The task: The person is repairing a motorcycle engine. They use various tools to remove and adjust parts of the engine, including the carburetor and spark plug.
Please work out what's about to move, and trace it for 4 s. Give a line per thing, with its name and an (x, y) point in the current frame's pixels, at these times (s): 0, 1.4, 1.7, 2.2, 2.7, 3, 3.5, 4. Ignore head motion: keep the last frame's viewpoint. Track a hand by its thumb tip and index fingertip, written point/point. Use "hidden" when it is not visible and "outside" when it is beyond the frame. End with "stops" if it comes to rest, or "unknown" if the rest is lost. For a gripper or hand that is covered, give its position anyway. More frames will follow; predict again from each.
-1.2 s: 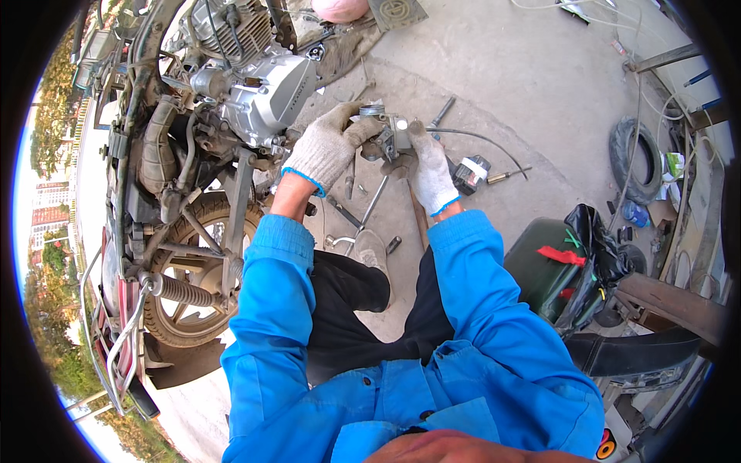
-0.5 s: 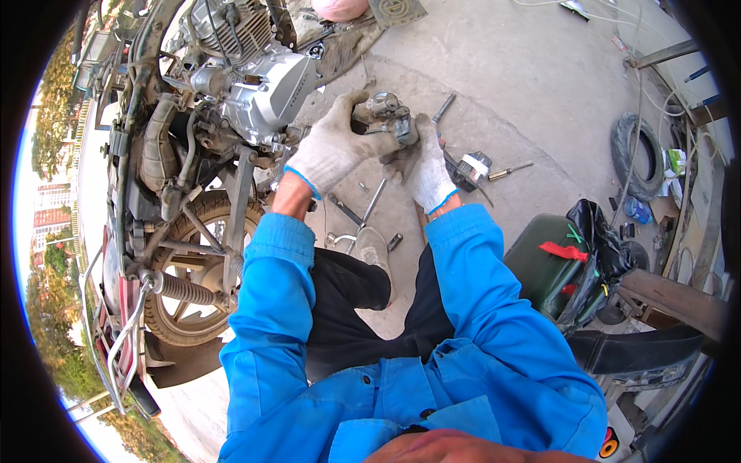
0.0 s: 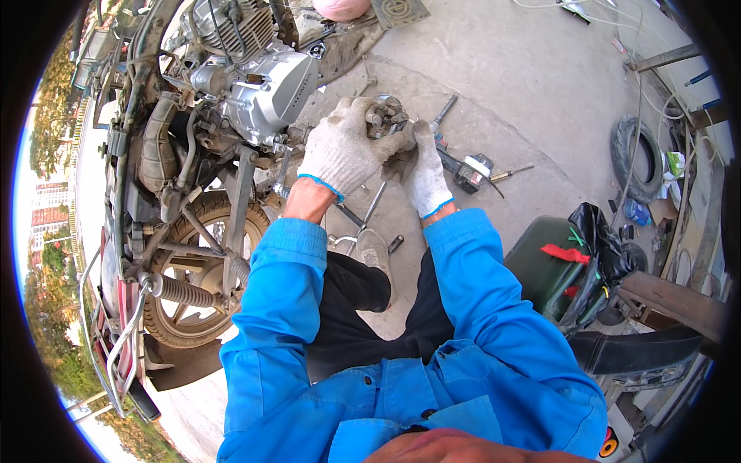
metal carburetor with black cable: (386, 118) (436, 118) (503, 135) (537, 188) stops
left hand: (400, 140)/(370, 107) (384, 160)/(359, 132) (390, 182)/(373, 153) (403, 177)/(399, 159) (423, 182)/(423, 170) (442, 181)/(420, 142) (378, 218)/(433, 234) (372, 312)/(389, 196)
right hand: (424, 120)/(385, 139) (463, 121)/(434, 120) (516, 153)/(496, 140) (489, 131)/(478, 124) (483, 137)/(444, 133) (492, 185)/(460, 185) (412, 249)/(418, 221) (449, 184)/(404, 202)

